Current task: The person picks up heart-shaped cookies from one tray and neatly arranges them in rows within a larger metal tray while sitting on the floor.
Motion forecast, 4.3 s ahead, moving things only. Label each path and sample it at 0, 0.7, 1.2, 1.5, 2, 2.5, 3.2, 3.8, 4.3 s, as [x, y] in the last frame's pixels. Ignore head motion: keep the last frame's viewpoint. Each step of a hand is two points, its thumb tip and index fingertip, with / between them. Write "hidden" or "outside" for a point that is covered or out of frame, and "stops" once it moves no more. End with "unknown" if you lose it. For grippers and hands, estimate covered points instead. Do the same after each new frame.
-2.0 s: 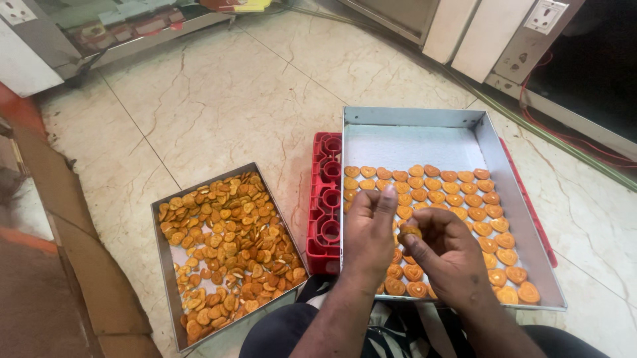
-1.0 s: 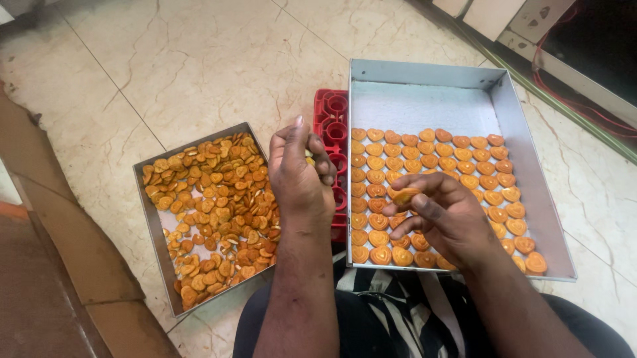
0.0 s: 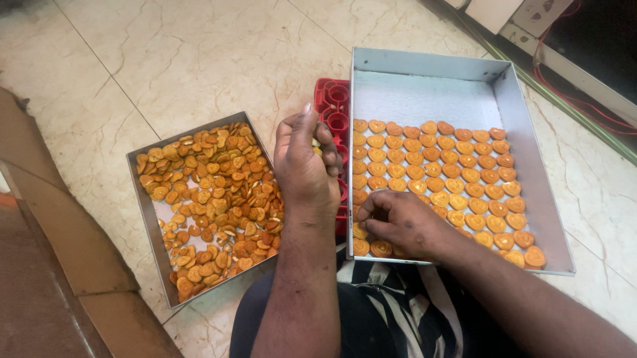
heart-shaped cookie: [359, 229] [356, 207] [356, 207] [356, 207] [356, 207] [356, 207] hidden hidden hidden
handful of heart-shaped cookies: hidden hidden hidden hidden hidden [198, 200] [398, 188] [338, 184] [348, 190]
heart-shaped cookie: hidden hidden hidden hidden hidden hidden [421, 179] [381, 220] [379, 224]
left hand: [306, 108]/[311, 116] [244, 121]/[243, 137] [202, 214]/[180, 206] [227, 192]/[204, 187] [211, 186]/[202, 191] [178, 181]/[181, 183] [432, 183]/[406, 201] [331, 151]/[342, 153] [340, 163]/[354, 155]
right hand: [364, 223]/[366, 223] [369, 221]/[370, 212] [377, 225]/[378, 213] [371, 231]/[374, 217] [374, 226]/[375, 212] [379, 222]/[381, 215] [429, 195]/[428, 173] [385, 224]/[383, 214] [386, 225]/[386, 220]

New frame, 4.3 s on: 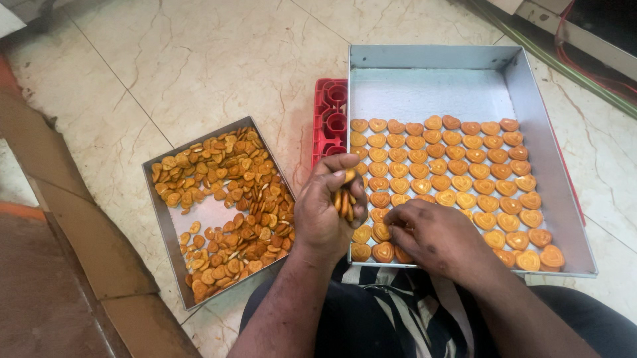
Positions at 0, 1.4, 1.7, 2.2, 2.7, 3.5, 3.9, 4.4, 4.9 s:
handful of heart-shaped cookies: [345, 199] [385, 197] [389, 205] [386, 203] [377, 199] [387, 201] [392, 202] [378, 216] [382, 204]
heart-shaped cookie: hidden [418, 206] [402, 222] [405, 229] [402, 233] hidden hidden hidden hidden
heart-shaped cookie: hidden hidden hidden hidden hidden hidden [422, 200] [439, 208] [426, 236]
left hand: [336, 172]/[351, 162] [386, 154]/[398, 154] [387, 162]/[398, 161] [380, 157]/[395, 160] [349, 152]/[387, 159] [416, 188]/[415, 194] [403, 186]/[417, 197] [370, 185]/[384, 186] [384, 181]/[380, 181]
right hand: [389, 231]/[391, 225] [419, 206]/[418, 194] [413, 225]/[412, 219] [411, 227]/[414, 221] [409, 232]/[414, 227] [407, 231]/[420, 210] [427, 214]/[436, 199] [446, 213]/[445, 201] [428, 228]/[430, 227]

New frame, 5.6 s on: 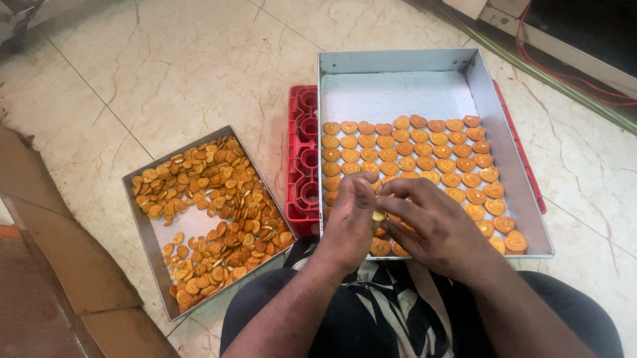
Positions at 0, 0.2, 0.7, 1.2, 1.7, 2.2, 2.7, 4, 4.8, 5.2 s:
handful of heart-shaped cookies: [374, 214] [371, 215] [362, 217] [353, 219] [356, 210] [353, 209] [356, 212] hidden hidden hidden
heart-shaped cookie: [379, 214] [398, 219] [417, 226] [416, 228] [416, 227] [416, 225] [416, 225] hidden hidden hidden
heart-shaped cookie: hidden hidden hidden hidden [362, 220] [470, 189] [437, 223] hidden hidden hidden
left hand: [352, 182]/[371, 176] [376, 193]/[389, 187] [372, 181]/[379, 192] [350, 171]/[366, 184] [326, 171]/[361, 176] [345, 173]/[359, 180] [358, 180]/[359, 185] [219, 244]/[189, 236] [224, 203]/[212, 199] [189, 194]/[191, 196]
right hand: [387, 231]/[380, 197] [402, 227]/[397, 207] [426, 226]/[418, 214] [421, 225]/[416, 216] [366, 244]/[363, 217] [480, 193]/[472, 185] [438, 218]/[434, 206] [426, 211]/[427, 198] [440, 205]/[446, 193] [449, 192]/[453, 184]

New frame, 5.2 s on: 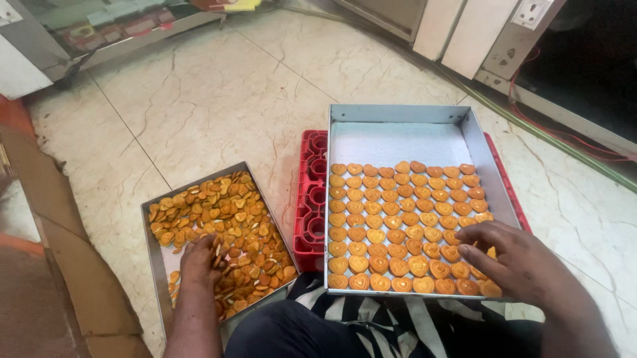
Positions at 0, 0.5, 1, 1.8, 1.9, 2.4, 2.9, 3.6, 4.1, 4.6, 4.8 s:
large handful of heart-shaped cookies: [218, 258] [429, 231] [448, 258] [430, 251] [430, 249] [433, 248] [457, 257] [451, 256] [450, 255] [451, 256] [483, 278]
heart-shaped cookie: hidden hidden [468, 261] [472, 272] [471, 276] [471, 280] [471, 279] [471, 278] [471, 278] [471, 278] hidden
heart-shaped cookie: hidden hidden hidden hidden hidden hidden [476, 248] [503, 260] [491, 280] [497, 280] [497, 280]
left hand: [213, 232]/[215, 234] [421, 203]/[410, 193] [439, 232]/[441, 227] [419, 223]/[423, 214] [419, 222]/[423, 215] [421, 221]/[425, 216] [439, 222]/[457, 227] [441, 222]/[449, 229] [441, 222]/[449, 228] [436, 220]/[457, 231] [484, 242]/[488, 247]
right hand: [456, 248]/[461, 240] [468, 262]/[469, 236] [466, 276]/[474, 259] [481, 269]/[478, 256] [479, 271]/[478, 263] [481, 281]/[474, 270] [476, 261]/[478, 240] [514, 264]/[508, 253] [498, 280]/[491, 267] [492, 275]/[493, 256] [487, 272]/[492, 252]

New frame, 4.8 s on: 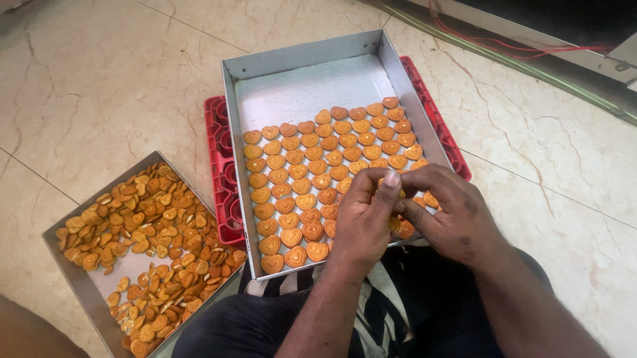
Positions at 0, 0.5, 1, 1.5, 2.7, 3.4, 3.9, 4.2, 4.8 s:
large handful of heart-shaped cookies: [396, 212] [391, 208] [391, 208] [374, 200] [209, 201] [215, 202] [233, 200] [234, 193] [226, 195]
heart-shaped cookie: [402, 194] [435, 192] [435, 199] hidden hidden hidden hidden hidden hidden
heart-shaped cookie: hidden hidden hidden hidden [268, 216] [267, 229] hidden hidden hidden
heart-shaped cookie: hidden hidden hidden hidden hidden hidden hidden [238, 197] [229, 220]
left hand: [390, 175]/[398, 178] [393, 175]/[394, 175] [389, 173]/[393, 174] [342, 163]/[373, 164] [179, 163]/[192, 167] [178, 163]/[202, 166] [190, 165]/[218, 169] [202, 166]/[219, 168] [202, 169]/[206, 169]
right hand: [400, 204]/[402, 182] [444, 187]/[439, 175] [437, 195]/[436, 184] [427, 187]/[430, 166] [272, 219]/[276, 204] [271, 228]/[280, 221] [256, 212]/[255, 189] [244, 226]/[232, 199] [233, 226]/[226, 215]

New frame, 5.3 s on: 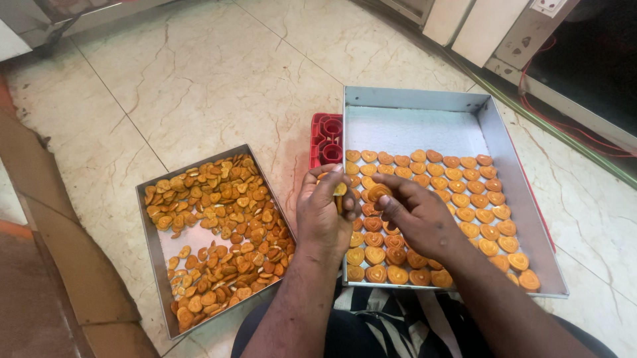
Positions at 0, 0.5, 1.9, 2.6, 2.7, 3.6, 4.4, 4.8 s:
large handful of heart-shaped cookies: [340, 196] [342, 196] [364, 198] [355, 202] [356, 203] [355, 192] hidden hidden
heart-shaped cookie: [379, 195] [372, 221] hidden [372, 221] [372, 221] [372, 221] hidden hidden
heart-shaped cookie: hidden hidden [368, 188] [403, 215] [400, 222] [392, 224] hidden hidden
left hand: [337, 168]/[331, 166] [338, 167]/[333, 166] [354, 162]/[361, 172] [361, 164]/[363, 175] [361, 163]/[362, 174] [329, 158]/[367, 168] [427, 200]/[409, 211] [426, 201]/[413, 217]
right hand: [380, 200]/[375, 181] [380, 221]/[376, 211] [383, 195]/[382, 174] [410, 211]/[410, 200] [407, 218]/[406, 210] [400, 229]/[399, 216] [433, 216]/[433, 195] [441, 205]/[435, 190]

